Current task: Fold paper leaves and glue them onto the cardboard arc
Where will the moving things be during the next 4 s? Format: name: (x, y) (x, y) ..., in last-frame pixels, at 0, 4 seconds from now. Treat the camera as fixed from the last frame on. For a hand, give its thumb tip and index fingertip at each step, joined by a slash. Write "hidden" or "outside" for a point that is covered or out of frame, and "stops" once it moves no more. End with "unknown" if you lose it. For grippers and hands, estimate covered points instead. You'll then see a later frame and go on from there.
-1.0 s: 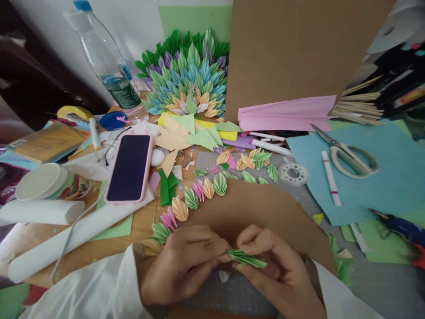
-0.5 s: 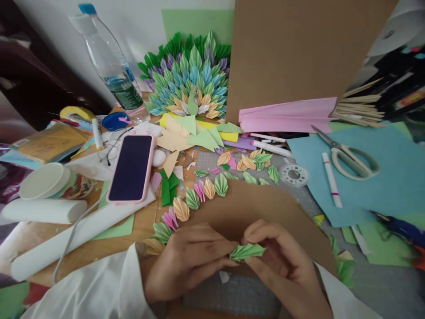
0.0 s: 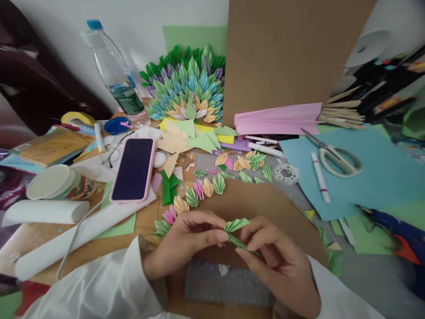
light green pleated paper leaf: (236, 230) (227, 242)
blue hot glue gun: (402, 230) outside
left hand: (230, 236)/(230, 229) (190, 197)/(189, 190)
right hand: (243, 248)/(251, 254) (389, 187)/outside

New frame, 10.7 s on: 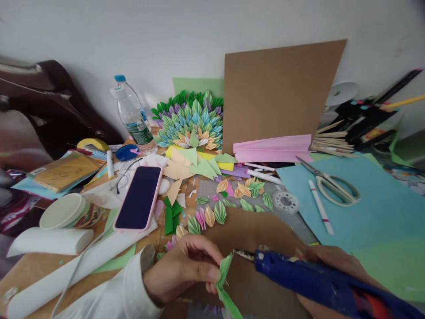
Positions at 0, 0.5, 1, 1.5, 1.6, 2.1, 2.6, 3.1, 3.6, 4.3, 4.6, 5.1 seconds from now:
light green pleated paper leaf: (224, 284) (223, 286) (231, 306) (249, 286) (249, 287) (247, 282) (248, 290) (248, 295) (241, 283) (242, 275) (243, 280) (241, 281)
left hand: (219, 275)/(222, 267) (215, 276)/(218, 265) (224, 297)/(224, 281) outside/(247, 277) (240, 316)/(248, 276) (235, 291)/(244, 265) (234, 298)/(245, 279) (242, 300)/(251, 291) (232, 287)/(244, 278) (230, 275)/(239, 262) (230, 279)/(240, 266) (232, 283)/(244, 269)

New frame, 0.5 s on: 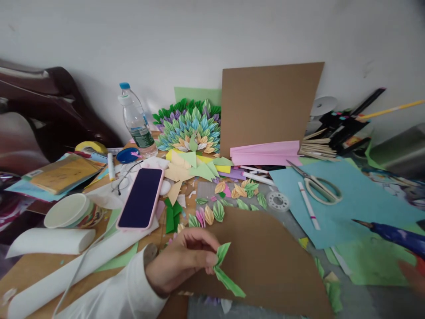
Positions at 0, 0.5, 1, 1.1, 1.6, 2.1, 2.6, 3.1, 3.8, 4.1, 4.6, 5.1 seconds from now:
light green pleated paper leaf: (224, 270) (231, 286) (246, 270) (247, 271) (245, 268) (246, 274) (246, 277) (240, 269) (240, 263) (241, 267) (240, 268) (237, 258)
left hand: (217, 262)/(219, 253) (225, 278)/(225, 267) (238, 298)/(245, 262) (239, 296)/(246, 262) (235, 275)/(242, 252) (233, 282)/(243, 265) (241, 282)/(249, 274) (231, 274)/(242, 264) (230, 264)/(238, 251) (230, 267)/(239, 255) (231, 270)/(242, 258) (229, 265)/(238, 247)

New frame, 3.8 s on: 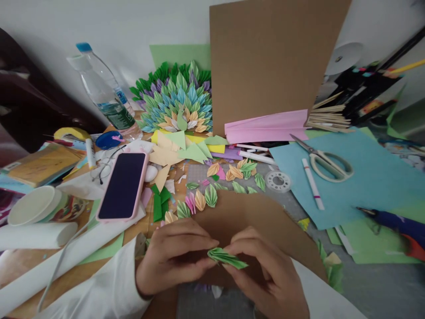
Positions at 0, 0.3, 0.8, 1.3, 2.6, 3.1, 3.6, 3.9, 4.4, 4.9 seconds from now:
light green pleated paper leaf: (227, 258) (229, 263) (227, 263) (224, 251) (235, 233) (243, 242) (243, 252) (241, 255) (242, 251) (241, 250)
left hand: (216, 259)/(225, 246) (216, 263)/(225, 250) (217, 266)/(230, 252) (214, 261)/(225, 241) (164, 229)/(169, 238) (169, 244)/(173, 238) (186, 231)/(190, 234) (187, 223)/(199, 226) (193, 223)/(200, 222) (201, 224)/(199, 223)
right hand: (227, 261)/(223, 257) (227, 270)/(223, 260) (232, 263)/(231, 264) (230, 255)/(232, 263) (239, 236)/(240, 241) (248, 246)/(245, 248) (246, 256)/(251, 264) (245, 258)/(249, 265) (244, 254)/(250, 262) (244, 252)/(250, 260)

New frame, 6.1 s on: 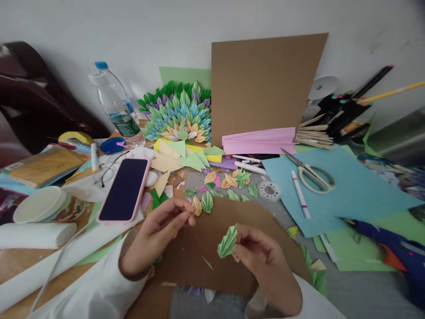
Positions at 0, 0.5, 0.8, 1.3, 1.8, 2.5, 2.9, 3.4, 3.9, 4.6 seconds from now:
light green pleated paper leaf: (227, 242) (227, 241) (227, 239) (233, 248) (233, 256) (214, 260) (217, 262) (217, 257) (217, 262) (215, 263)
left hand: (190, 212)/(194, 213) (198, 224)/(195, 222) (197, 229)/(194, 226) (183, 249)/(187, 251) (179, 248)/(195, 255) (206, 257)/(212, 259) (207, 263)/(218, 264) (205, 259)/(215, 267) (212, 268)/(218, 267) (213, 266)/(217, 266)
right hand: (231, 243)/(233, 250) (231, 243)/(232, 250) (230, 243)/(232, 249) (235, 253)/(239, 258) (236, 255)/(239, 262) (219, 261)/(222, 263) (222, 263)/(228, 271) (219, 263)/(222, 268) (219, 271)/(217, 261) (219, 265)/(213, 263)

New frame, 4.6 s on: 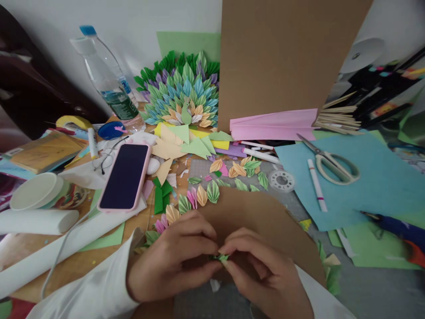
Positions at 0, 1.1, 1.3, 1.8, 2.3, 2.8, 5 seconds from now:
light green pleated paper leaf: (222, 259) (225, 239) (226, 240) (231, 236) (231, 231) (261, 194) hidden
left hand: (221, 262)/(224, 263) (223, 249)/(220, 249) (225, 251)/(221, 251) (209, 233)/(218, 241) (196, 220)/(195, 243) (189, 231)/(190, 241) (248, 181)/(237, 188)
right hand: (226, 260)/(221, 259) (229, 248)/(229, 254) (231, 247)/(232, 257) (234, 240)/(239, 254) (234, 236)/(236, 244) (262, 204)/(260, 209) unknown

